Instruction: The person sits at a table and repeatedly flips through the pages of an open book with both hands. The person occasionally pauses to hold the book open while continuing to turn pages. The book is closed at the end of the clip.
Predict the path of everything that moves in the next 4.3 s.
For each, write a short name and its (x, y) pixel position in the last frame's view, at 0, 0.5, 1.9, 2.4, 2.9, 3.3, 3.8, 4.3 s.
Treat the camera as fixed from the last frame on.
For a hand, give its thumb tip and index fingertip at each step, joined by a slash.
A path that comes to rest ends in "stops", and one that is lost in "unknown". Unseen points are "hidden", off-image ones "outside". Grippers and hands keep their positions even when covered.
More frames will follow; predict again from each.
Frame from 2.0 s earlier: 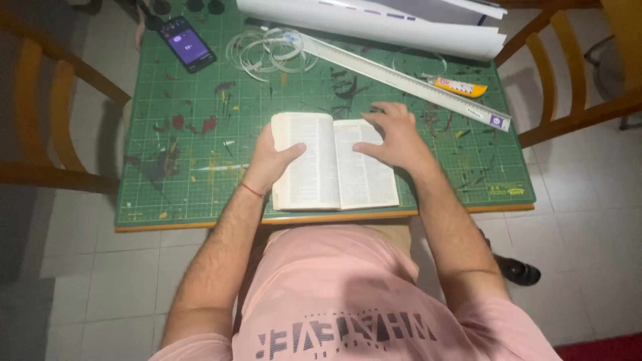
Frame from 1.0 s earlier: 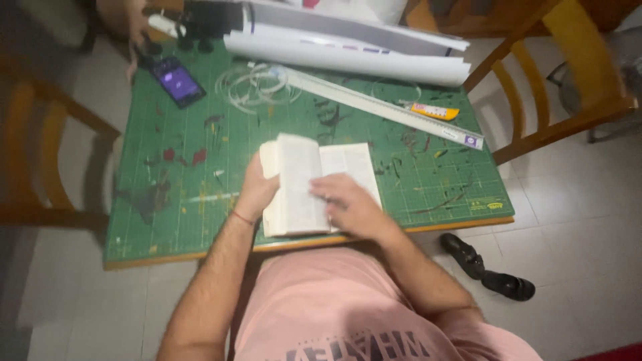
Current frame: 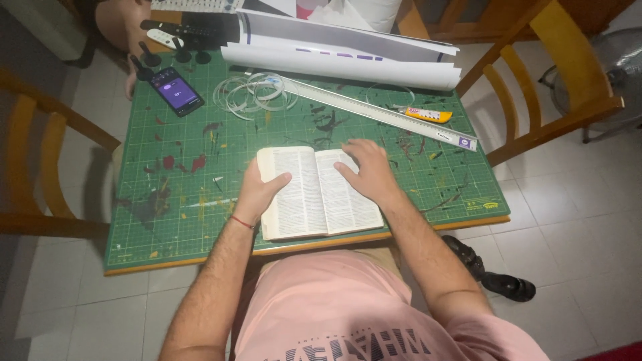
right hand: (336, 165)/(342, 149) (350, 162)/(358, 148) (332, 175)/(345, 147) (350, 161)/(355, 150) (360, 194)/(360, 170) (335, 198)/(339, 164) (316, 176)/(313, 163) (294, 202)/(306, 172)

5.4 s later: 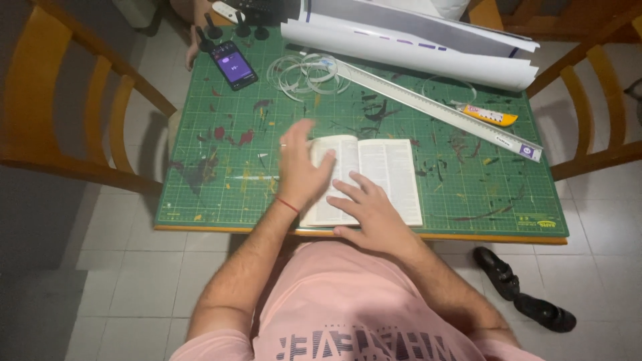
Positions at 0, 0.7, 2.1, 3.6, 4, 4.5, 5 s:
left hand: (333, 153)/(314, 123) (388, 159)/(378, 135) (378, 144)/(374, 123) (326, 115)/(360, 117) (358, 133)/(366, 126) (370, 196)/(359, 150) (367, 184)/(378, 176)
right hand: (334, 233)/(328, 202) (373, 185)/(373, 185) (392, 160)/(392, 134) (377, 170)/(376, 153) (380, 159)/(395, 140) (382, 158)/(393, 140) (401, 159)/(408, 139)

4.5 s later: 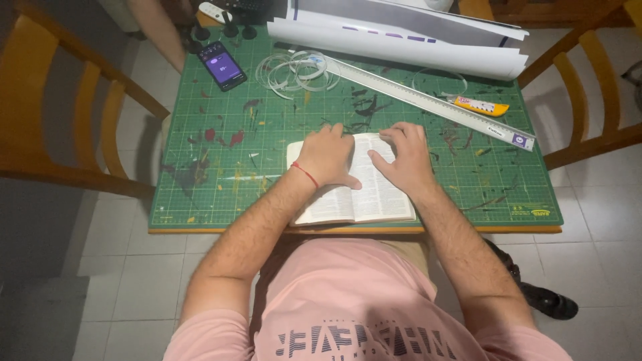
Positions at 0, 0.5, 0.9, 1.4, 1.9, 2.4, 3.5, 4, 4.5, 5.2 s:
left hand: (360, 191)/(348, 146) (357, 179)/(367, 170) (385, 216)/(376, 174) (359, 201)/(356, 175) (348, 189)/(344, 186) (350, 194)/(343, 193) (333, 188)/(291, 136) (325, 169)/(322, 157) (320, 183)/(312, 150) (323, 179)/(302, 144)
right hand: (371, 152)/(381, 134) (389, 152)/(396, 132) (389, 160)/(373, 158) (389, 167)/(372, 157) (392, 166)/(378, 152) (375, 206)/(387, 172) (383, 201)/(386, 188) (339, 207)/(351, 186) (386, 193)/(396, 201) (336, 248)/(329, 204)

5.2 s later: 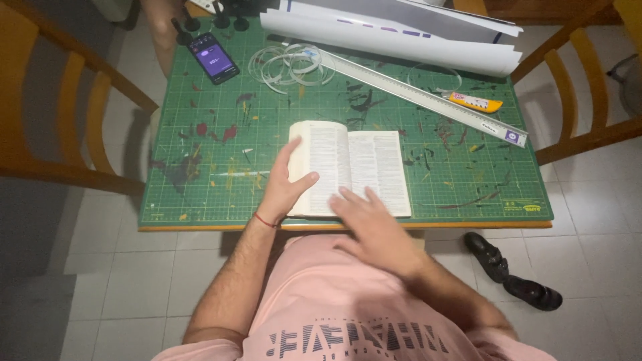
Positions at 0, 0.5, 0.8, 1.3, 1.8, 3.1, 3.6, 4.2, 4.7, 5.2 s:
left hand: (319, 174)/(298, 140) (315, 174)/(304, 141) (316, 173)/(306, 142) (319, 171)/(318, 152) (318, 178)/(298, 136) (319, 178)/(300, 138) stops
right hand: (333, 245)/(326, 200) (405, 216)/(396, 214) (406, 208)/(397, 209) (315, 241)/(307, 206) (341, 239)/(340, 206) (403, 219)/(397, 215) (401, 207)/(393, 199) (406, 210)/(397, 210) (405, 210)/(399, 212) (407, 209)/(403, 215)

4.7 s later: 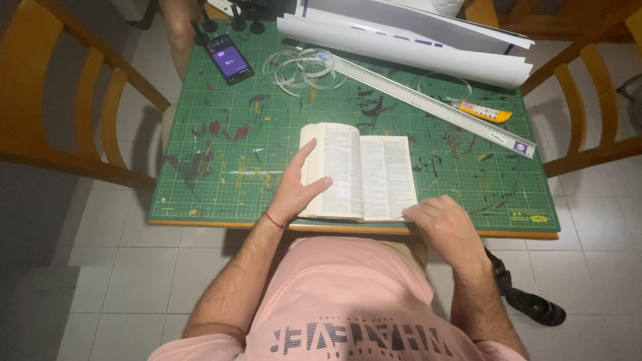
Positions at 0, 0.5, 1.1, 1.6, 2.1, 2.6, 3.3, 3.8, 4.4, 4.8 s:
left hand: (332, 183)/(314, 141) (331, 183)/(314, 141) (332, 184)/(314, 142) (332, 183)/(314, 142) (309, 160)/(312, 140) (326, 183)/(315, 143) (328, 185)/(319, 147) (328, 179)/(318, 158) (327, 179)/(307, 140) (327, 179)/(306, 141)
right hand: (412, 216)/(406, 218) (415, 215)/(410, 221) (403, 208)/(419, 190) (384, 209)/(391, 185) (327, 212)/(323, 208) (374, 161)/(392, 129) (416, 168)/(390, 138) (343, 229)/(333, 197) (384, 167)/(397, 140) (414, 181)/(381, 160)

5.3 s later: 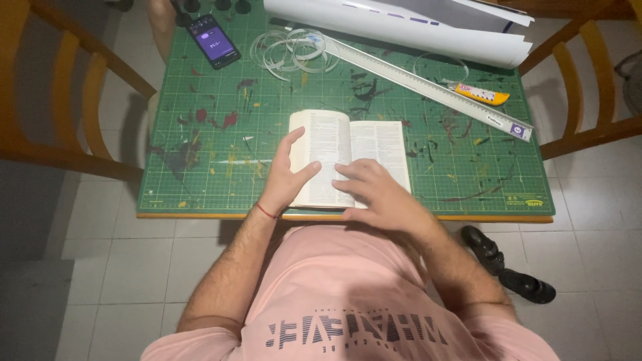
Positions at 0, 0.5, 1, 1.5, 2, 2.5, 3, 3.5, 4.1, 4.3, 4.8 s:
left hand: (319, 165)/(301, 128) (321, 165)/(302, 128) (321, 166)/(302, 129) (320, 165)/(302, 129) (319, 164)/(301, 129) (320, 166)/(302, 130) (319, 166)/(302, 130) (319, 165)/(302, 130) (315, 157)/(311, 148) (313, 154)/(312, 155) (315, 155)/(310, 157)
right hand: (339, 219)/(329, 183) (377, 154)/(395, 120) (397, 139)/(398, 132) (354, 210)/(334, 186) (365, 162)/(367, 140) (394, 132)/(398, 122) (399, 130)/(398, 124) (415, 134)/(399, 112) (328, 219)/(318, 182) (337, 215)/(325, 181) (378, 148)/(390, 123)

